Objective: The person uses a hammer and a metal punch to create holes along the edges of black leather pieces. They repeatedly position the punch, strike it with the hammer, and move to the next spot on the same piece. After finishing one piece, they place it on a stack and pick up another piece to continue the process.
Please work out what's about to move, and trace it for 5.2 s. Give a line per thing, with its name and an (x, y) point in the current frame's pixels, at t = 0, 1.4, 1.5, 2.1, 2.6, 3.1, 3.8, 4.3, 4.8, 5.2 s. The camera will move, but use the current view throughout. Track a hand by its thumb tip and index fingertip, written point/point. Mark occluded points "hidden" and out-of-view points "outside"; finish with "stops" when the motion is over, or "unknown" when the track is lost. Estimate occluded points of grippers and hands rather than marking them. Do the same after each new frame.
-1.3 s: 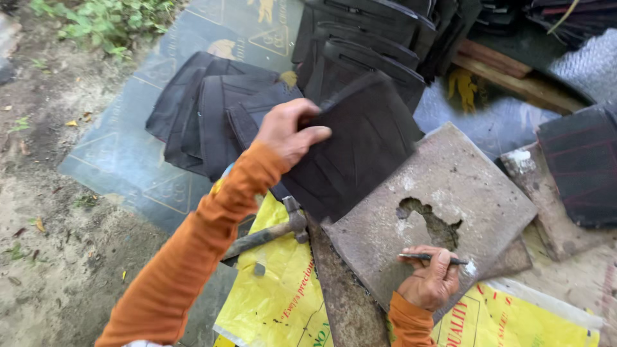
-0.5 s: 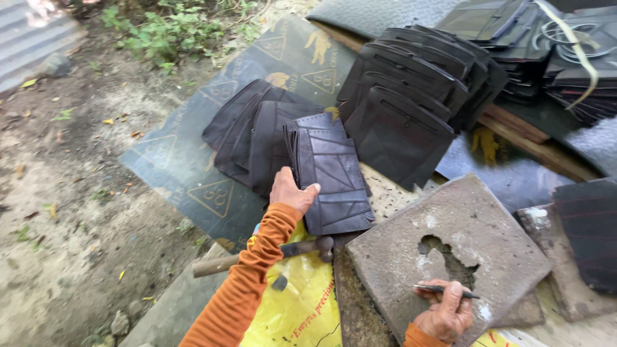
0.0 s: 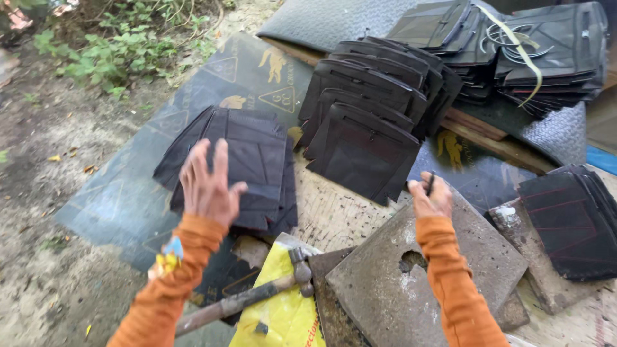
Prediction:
ball-peen hammer with wooden handle: (246, 300) (246, 300) (246, 300) (246, 300) (246, 300) (246, 300) (246, 300) (246, 300) (246, 300) (229, 273)
slim metal hole punch: (430, 184) (511, 323) (506, 321) (505, 321) outside (457, 322) (432, 299) (369, 265) (358, 263) (354, 261)
black leather piece with zipper: (364, 154) (407, 238) (404, 249) (403, 244) (410, 264) (406, 262) (400, 259) (398, 255) (393, 254) (393, 254)
left hand: (245, 183)/(222, 142) (383, 224)/(373, 203) (381, 235)/(374, 210) (378, 231)/(379, 209) (375, 237)/(368, 216) (358, 259)/(360, 243) (351, 262)/(359, 247) (345, 265)/(353, 251) (296, 244)/(291, 232) (273, 275)/(268, 259)
right hand: (412, 181)/(423, 175) (513, 320)/(508, 319) (509, 316)/(504, 316) (501, 317)/(499, 320) (509, 337)/(498, 334) (460, 313)/(456, 314) (436, 294)/(431, 294) (369, 264)/(369, 263) (354, 260)/(352, 262) (348, 259)/(347, 263)

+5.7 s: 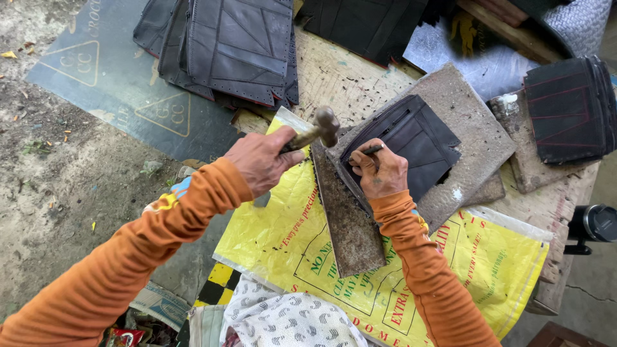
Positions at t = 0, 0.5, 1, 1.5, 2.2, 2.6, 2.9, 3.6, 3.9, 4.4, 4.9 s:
ball-peen hammer with wooden handle: (287, 146) (339, 132) (331, 147) (320, 137) (357, 140) (396, 44) (339, 159) (310, 149) (319, 126) (345, 136) (388, 67)
slim metal hole punch: (366, 152) (358, 152) (360, 159) (371, 151) (367, 159) (368, 159) (366, 169) (375, 165) (375, 164) (372, 161) (370, 158)
left hand: (301, 156)/(287, 151) (361, 140)/(334, 129) (341, 158)/(324, 144) (334, 152)/(310, 143) (364, 160)/(342, 148) (408, 104)/(378, 95) (341, 170)/(323, 156) (314, 162)/(300, 150) (324, 140)/(304, 132) (351, 156)/(331, 143) (392, 124)/(370, 105)
right hand: (355, 150)/(358, 155) (349, 150)/(354, 153) (353, 155)/(354, 153) (361, 151)/(363, 155) (357, 157)/(359, 157) (361, 157)/(363, 160) (362, 160)/(363, 156) (371, 161)/(369, 166) (369, 159)/(367, 164) (361, 157)/(365, 163) (362, 157)/(362, 158)

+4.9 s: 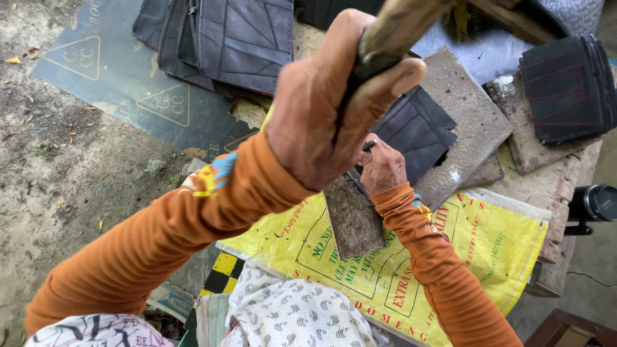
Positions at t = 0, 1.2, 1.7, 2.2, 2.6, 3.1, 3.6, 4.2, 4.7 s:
ball-peen hammer with wooden handle: (381, 48) (352, 116) (332, 145) (335, 137) (372, 106) (341, 146) (345, 137) (355, 149) (351, 140)
slim metal hole punch: (368, 147) (371, 153) (376, 152) (381, 154) (375, 156) (386, 159) (386, 159) (384, 164) (389, 164)
left hand: (385, 103)/(362, 85) (367, 136)/(346, 120) (335, 158)/(316, 144) (339, 153)/(318, 139) (379, 130)/(355, 117) (343, 160)/(325, 145) (350, 152)/(331, 138) (356, 162)/(339, 146) (355, 155)/(341, 140)
right hand: (360, 146)/(360, 147) (360, 151)/(365, 156) (376, 152)/(375, 151) (373, 153)/(377, 154) (365, 155)/(369, 160) (377, 155)/(380, 155) (375, 157)/(377, 163) (380, 161)/(379, 163) (380, 162)/(382, 167)

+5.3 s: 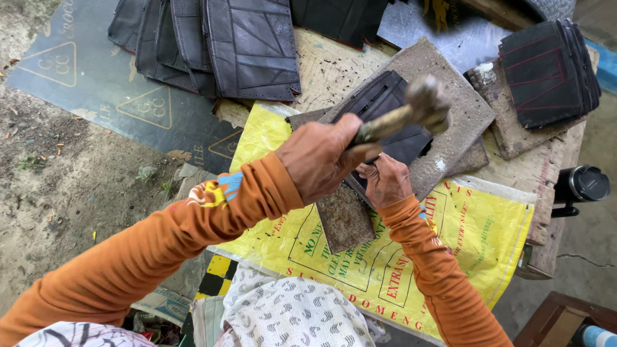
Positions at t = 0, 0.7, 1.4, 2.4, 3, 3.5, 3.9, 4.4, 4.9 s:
ball-peen hammer with wooden handle: (364, 132) (346, 144) (312, 84) (285, 92) (299, 144) (300, 141) (298, 139) (306, 134) (350, 99)
slim metal hole punch: (369, 161) (379, 163) (405, 168) (355, 146) (346, 144) (362, 151) (357, 152) stops
black leather piece with zipper: (384, 130) (384, 130) (375, 112) (356, 108) stops
left hand: (368, 155)/(345, 147) (347, 161)/(330, 150) (330, 116)/(305, 94) (296, 98)/(273, 104) (307, 154)/(287, 148) (304, 153)/(285, 149) (304, 150)/(283, 146) (317, 145)/(298, 139) (364, 121)/(341, 110)
right hand: (359, 162)/(362, 160) (374, 161)/(374, 165) (407, 161)/(402, 164) (347, 142)/(349, 147) (334, 144)/(340, 145) (355, 149)/(354, 153) (350, 149)/(351, 152) (345, 149)/(350, 155) (343, 153)/(352, 154)

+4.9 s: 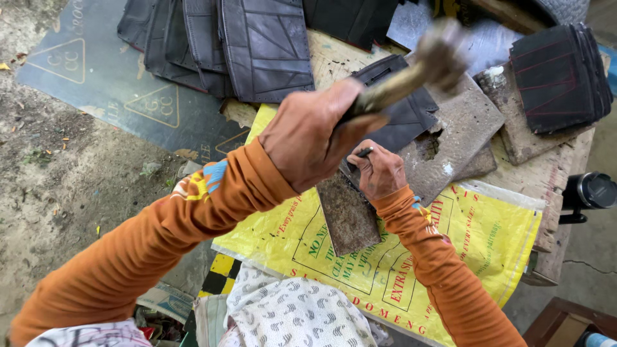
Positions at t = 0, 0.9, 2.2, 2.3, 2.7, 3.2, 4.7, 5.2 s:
ball-peen hammer with wooden handle: (364, 101) (314, 143) (302, 134) (302, 134) (301, 135) (296, 134) (270, 180) (271, 198)
slim metal hole punch: (362, 153) (366, 148) (359, 144) (359, 147) (356, 146) (364, 146) (474, 256) (412, 194)
left hand: (379, 124)/(354, 112) (318, 154)/(300, 150) (310, 145)/(291, 140) (310, 147)/(289, 140) (307, 148)/(287, 141) (306, 147)/(287, 141) (279, 188)/(266, 193) (281, 201)/(276, 199)
right hand: (351, 153)/(360, 154) (358, 146)/(359, 151) (349, 142)/(352, 149) (347, 143)/(352, 148) (343, 143)/(351, 149) (358, 144)/(358, 150) (474, 250)/(465, 248) (409, 191)/(401, 191)

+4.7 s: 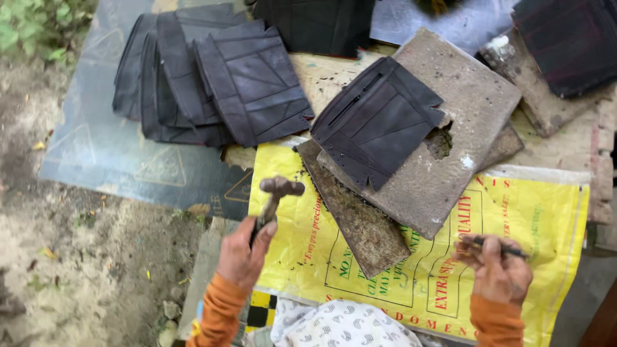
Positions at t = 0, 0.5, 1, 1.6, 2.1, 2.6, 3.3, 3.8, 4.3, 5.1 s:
ball-peen hammer with wooden handle: (262, 220) (274, 231) (279, 230) (278, 185) (315, 168) (316, 149) (298, 168) (292, 169) (303, 166) (230, 208)
slim metal hole punch: (495, 247) (407, 200) (377, 164) (360, 160) (352, 164) (350, 166) (358, 165) (351, 168) (348, 170) (404, 138)
left hand: (272, 226)/(262, 233) (284, 231)/(280, 230) (288, 230)/(283, 226) (290, 190)/(277, 189) (325, 185)/(313, 173) (340, 170)/(320, 155) (305, 180)/(287, 179) (302, 179)/(283, 174) (323, 176)/(297, 172) (259, 194)/(248, 177)
right hand: (493, 241)/(483, 240) (403, 198)/(396, 199) (371, 161)/(369, 163) (354, 159)/(354, 163) (342, 163)/(347, 163) (339, 168)/(340, 163) (350, 166)/(352, 170) (341, 168)/(347, 172) (341, 174)/(346, 174) (399, 129)/(396, 136)

